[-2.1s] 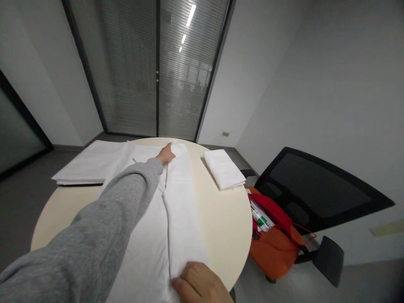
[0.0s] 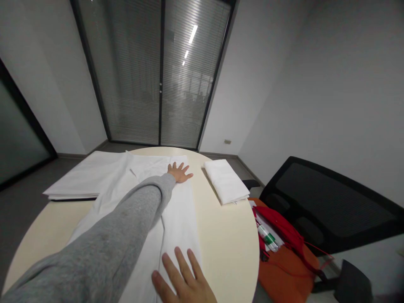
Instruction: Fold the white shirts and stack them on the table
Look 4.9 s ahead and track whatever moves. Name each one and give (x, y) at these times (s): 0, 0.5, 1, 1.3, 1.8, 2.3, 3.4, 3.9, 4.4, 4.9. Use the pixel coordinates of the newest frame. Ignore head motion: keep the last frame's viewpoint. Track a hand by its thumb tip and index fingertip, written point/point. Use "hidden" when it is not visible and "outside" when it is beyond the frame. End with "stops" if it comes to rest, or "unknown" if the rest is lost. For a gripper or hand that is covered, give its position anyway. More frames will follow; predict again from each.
white shirt: (158, 231) (155, 221) (137, 242) (129, 251) (127, 266) (153, 253) (145, 258) (123, 265) (135, 256) (127, 271)
left hand: (193, 176)/(189, 167) (187, 162)/(184, 156) unknown

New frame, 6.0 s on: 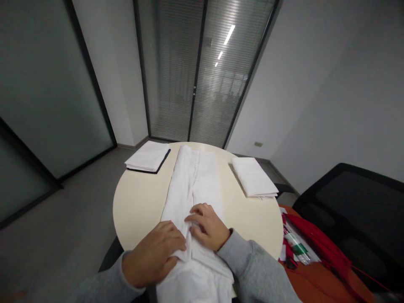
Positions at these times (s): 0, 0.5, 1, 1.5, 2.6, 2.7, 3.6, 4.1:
white shirt: (191, 206) (190, 203) (194, 198) (199, 196) (199, 197) (199, 197) (196, 198) (196, 199)
left hand: (175, 260)/(187, 255) (192, 156)/(187, 156) (193, 154)/(190, 154) (204, 154)/(204, 153) (201, 156)/(204, 156) (199, 160)/(204, 161) (195, 187)/(200, 188) (195, 184)/(198, 186)
right hand: (192, 230)/(185, 223) (188, 235)/(184, 223) (188, 234)/(184, 219) (187, 237)/(182, 220) (185, 238)/(183, 223) (188, 229)/(186, 216) (183, 239)/(180, 224) (183, 249)/(183, 243)

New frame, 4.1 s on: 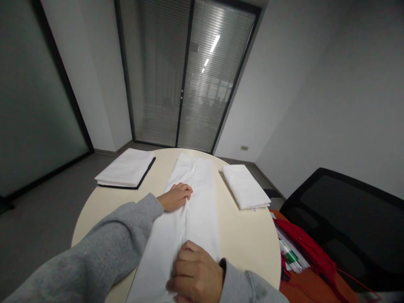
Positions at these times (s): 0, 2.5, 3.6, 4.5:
white shirt: (184, 221) (191, 225) (191, 229) (190, 229)
left hand: (183, 200)/(187, 203) (200, 207)/(191, 204) (197, 211)/(189, 219) (193, 204)/(189, 206)
right hand: (168, 298)/(169, 289) (218, 200)/(214, 195) (197, 225)/(193, 206) (196, 223)/(191, 211)

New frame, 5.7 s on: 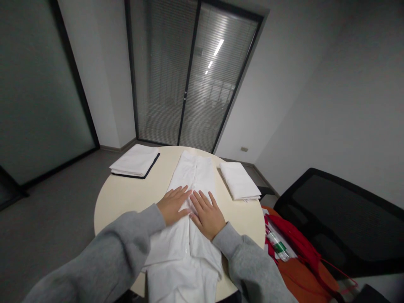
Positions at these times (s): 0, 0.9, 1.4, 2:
left hand: (188, 213)/(191, 195) (171, 255)/(179, 233) (147, 295)/(164, 291) (164, 245)/(158, 255)
right hand: (191, 218)/(190, 199) (196, 279)/(185, 253) (205, 292)/(195, 288) (208, 263)/(210, 249)

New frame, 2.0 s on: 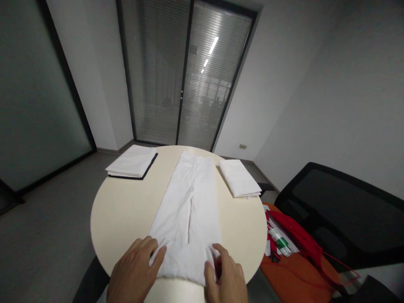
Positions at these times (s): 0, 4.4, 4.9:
white shirt: (189, 210) (193, 201) (192, 201)
left hand: (163, 245)/(158, 257) (199, 155)/(199, 156) (199, 155)/(199, 156)

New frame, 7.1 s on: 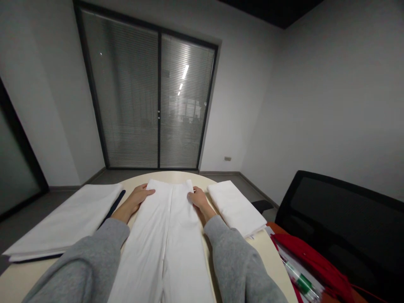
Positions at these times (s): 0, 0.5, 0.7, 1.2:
left hand: (159, 190)/(157, 186) (169, 193)/(163, 193) (169, 190)/(166, 194) (177, 192)/(175, 188)
right hand: (191, 195)/(189, 192) (190, 194)/(194, 186) stops

